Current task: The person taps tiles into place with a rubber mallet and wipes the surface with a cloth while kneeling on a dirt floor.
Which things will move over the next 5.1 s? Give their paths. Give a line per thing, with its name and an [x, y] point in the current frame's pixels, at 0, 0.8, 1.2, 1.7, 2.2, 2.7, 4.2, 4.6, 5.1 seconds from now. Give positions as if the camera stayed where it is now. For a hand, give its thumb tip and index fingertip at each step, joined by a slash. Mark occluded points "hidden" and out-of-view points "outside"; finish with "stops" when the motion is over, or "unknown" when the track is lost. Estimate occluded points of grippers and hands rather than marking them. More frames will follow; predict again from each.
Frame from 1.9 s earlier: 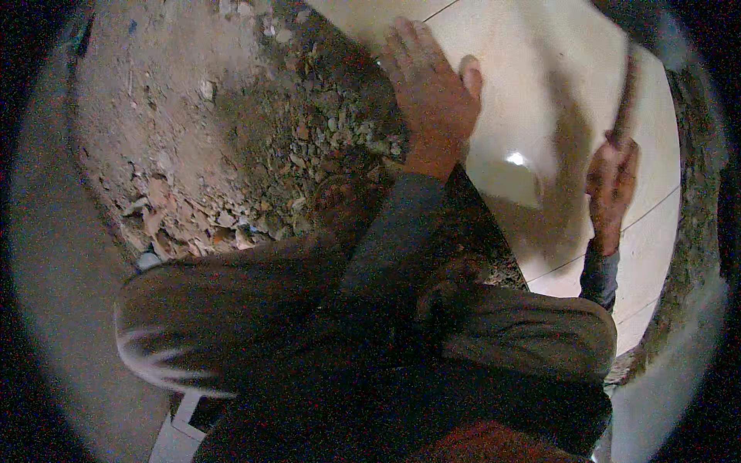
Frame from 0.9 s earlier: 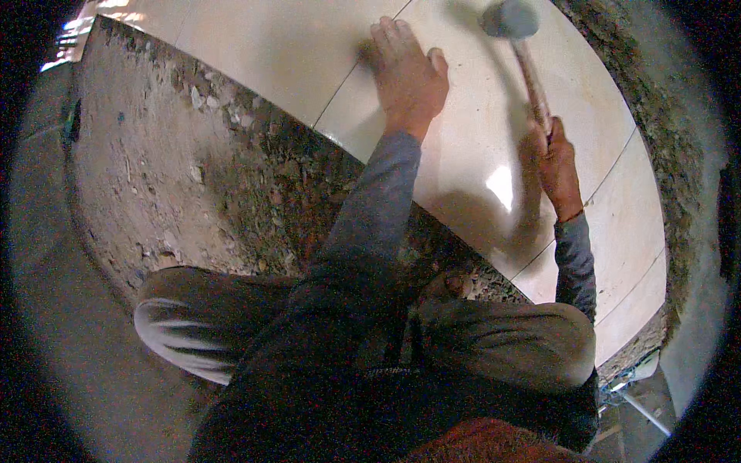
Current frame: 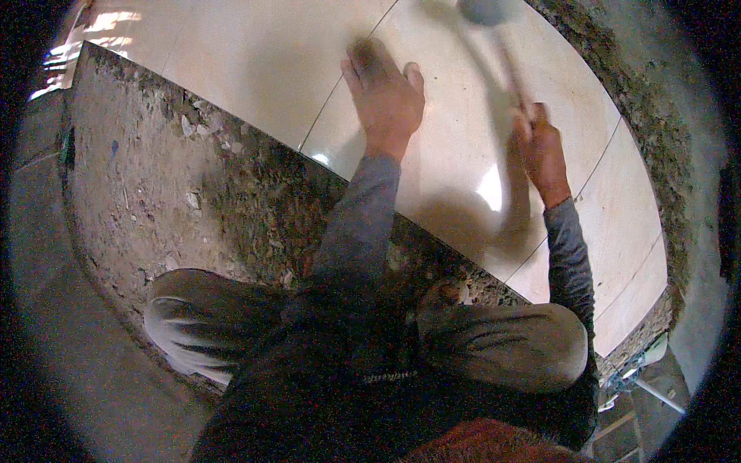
rubber mallet with wooden handle: [507, 64] [488, 36] outside outside outside [519, 13] [608, 164] [613, 160] [603, 129]
left hand: [415, 65]/[372, 39] [403, 64]/[358, 42] [405, 53]/[344, 36] [407, 49]/[346, 33] [401, 53]/[341, 39] [406, 49]/[353, 31] [545, 140]/[562, 127] [568, 85]/[575, 62] [570, 82]/[577, 55]
right hand: [526, 113]/[535, 111] [503, 88]/[513, 90] [451, 36]/[466, 39] [446, 26]/[451, 9] [437, 13]/outside [493, 50]/[500, 45] [586, 173]/[584, 176] [585, 171]/[583, 174] [604, 137]/[587, 140]

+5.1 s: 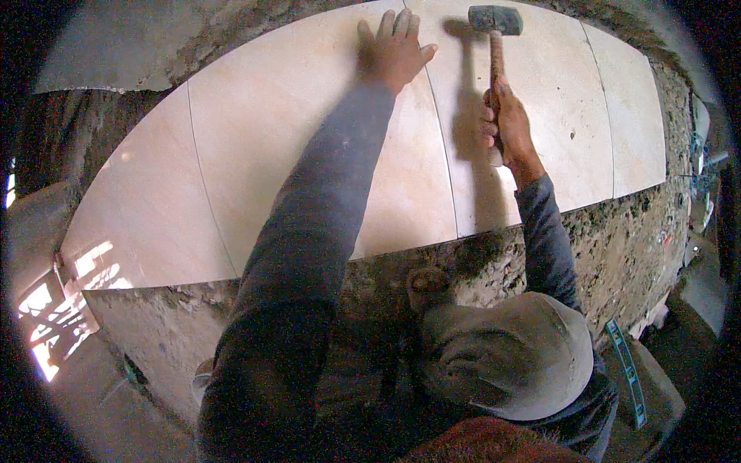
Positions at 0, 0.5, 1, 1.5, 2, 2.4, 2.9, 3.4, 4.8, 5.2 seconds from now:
rubber mallet with wooden handle: [497, 67] [527, 30] [582, 75] [568, 109] [552, 105] [561, 109] [536, 49] [525, 55] [562, 140] [498, 123]
left hand: [432, 45]/[414, 12] [428, 43]/[409, 10] [432, 49]/[416, 20] [456, 85]/[449, 50] [437, 30]/outside [452, 64]/[437, 34] [445, 53]/[418, 15] [454, 55]/[425, 14] [444, 141]/[449, 90] [443, 133]/[430, 82]
right hand: [504, 76]/[490, 98] [516, 51]/[518, 68] [563, 97]/[548, 114] [550, 127]/[538, 142] [542, 129]/[534, 143] [538, 127]/[533, 142] [511, 71]/[526, 69] [509, 70]/[521, 73] [521, 169]/[524, 167] [507, 144]/[513, 136]

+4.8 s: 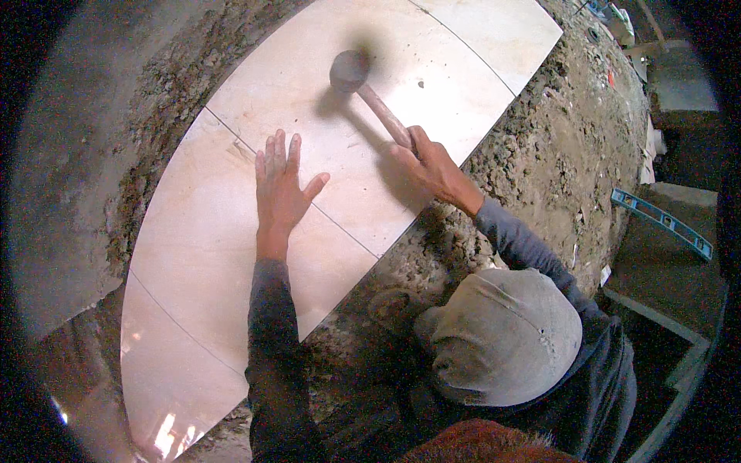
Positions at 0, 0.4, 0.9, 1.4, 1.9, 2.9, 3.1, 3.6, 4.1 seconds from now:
rubber mallet with wooden handle: [377, 108] [330, 137] [336, 133] [336, 133] [345, 117] [175, 267] [138, 357] [133, 356] [131, 362]
left hand: [322, 176]/[294, 134] [316, 171]/[275, 141] [324, 173]/[283, 140] [307, 167]/[269, 145] [186, 352]/[177, 359] [161, 361]/[155, 370] stops
right hand: [395, 150]/[405, 143] [379, 134]/[382, 122] [419, 18]/[437, 8] [432, 28]/[421, 15] [395, 123]/[388, 91] [217, 213]/[208, 193] [147, 328]/[142, 312] [134, 353]/[126, 346] [138, 362]/[131, 355]

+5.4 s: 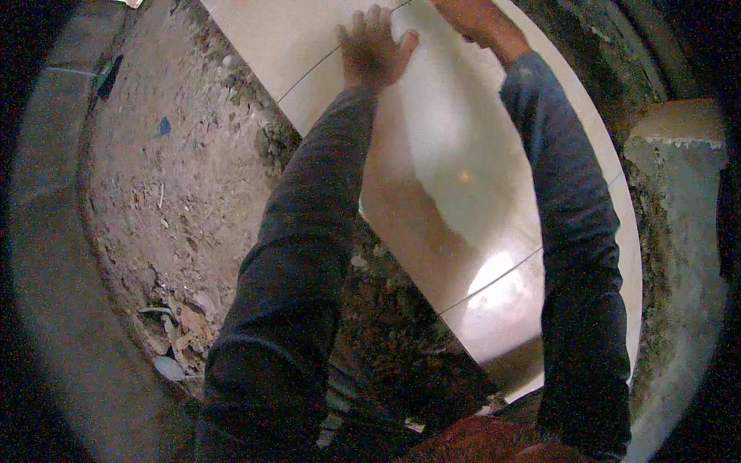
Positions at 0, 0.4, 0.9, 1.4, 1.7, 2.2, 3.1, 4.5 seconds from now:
rubber mallet with wooden handle: hidden [492, 6] [546, 97] [548, 102] [547, 103] [549, 103] [517, 89] [518, 58]
left hand: [420, 37]/[391, 7] [426, 34]/[396, 3] [426, 32]/[394, 5] [455, 5]/outside [352, 76]/[319, 61] [351, 80]/[310, 70] [369, 51]/[337, 18] [443, 36]/[467, 6]
right hand: outside [483, 11]/[491, 3] [518, 130]/[516, 135] [509, 132]/[514, 137] [515, 133]/[518, 138] [517, 133]/[522, 137] [477, 136]/[497, 154] [488, 100]/[498, 119]

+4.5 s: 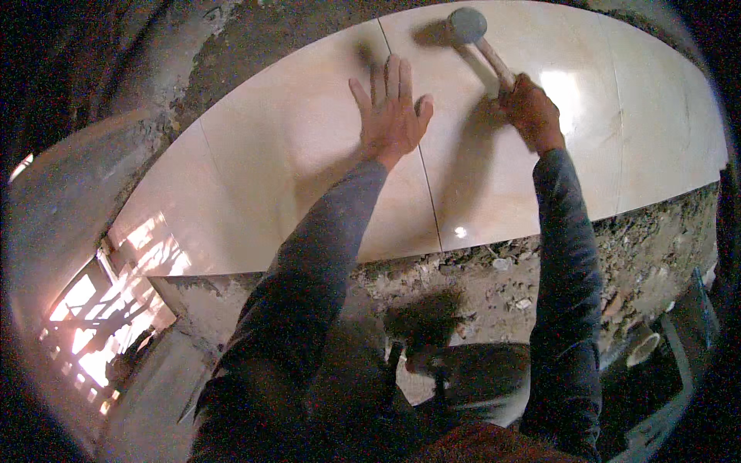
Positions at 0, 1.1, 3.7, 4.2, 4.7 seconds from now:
left hand: [430, 100]/[404, 61] [415, 52]/[392, 22] [405, 39]/[384, 11] [426, 72]/[416, 38] [415, 258]/[441, 242]
right hand: [500, 93]/[514, 92] [462, 75]/[479, 68] unknown

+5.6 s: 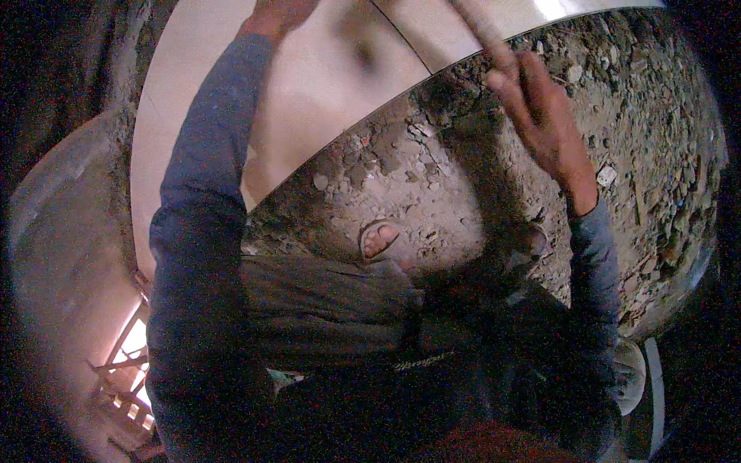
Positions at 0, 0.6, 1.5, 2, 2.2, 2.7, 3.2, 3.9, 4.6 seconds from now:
rubber mallet with wooden handle: [477, 21] [369, 60] [231, 70] outside outside [213, 39] [155, 131] [141, 67] [295, 41]
left hand: outside outside [227, 89]/[212, 74] [264, 75]/[237, 60] [256, 83]/[234, 71] [215, 151]/[195, 166] [217, 157]/[197, 171] [222, 149]/[204, 160] [384, 397]/[391, 372]
right hand: [489, 78]/[506, 67] [413, 116]/[439, 103] [306, 94]/[317, 66] outside outside [257, 80]/[266, 67] [187, 129]/[196, 102] [157, 80]/[185, 50] [344, 31]/[329, 11]

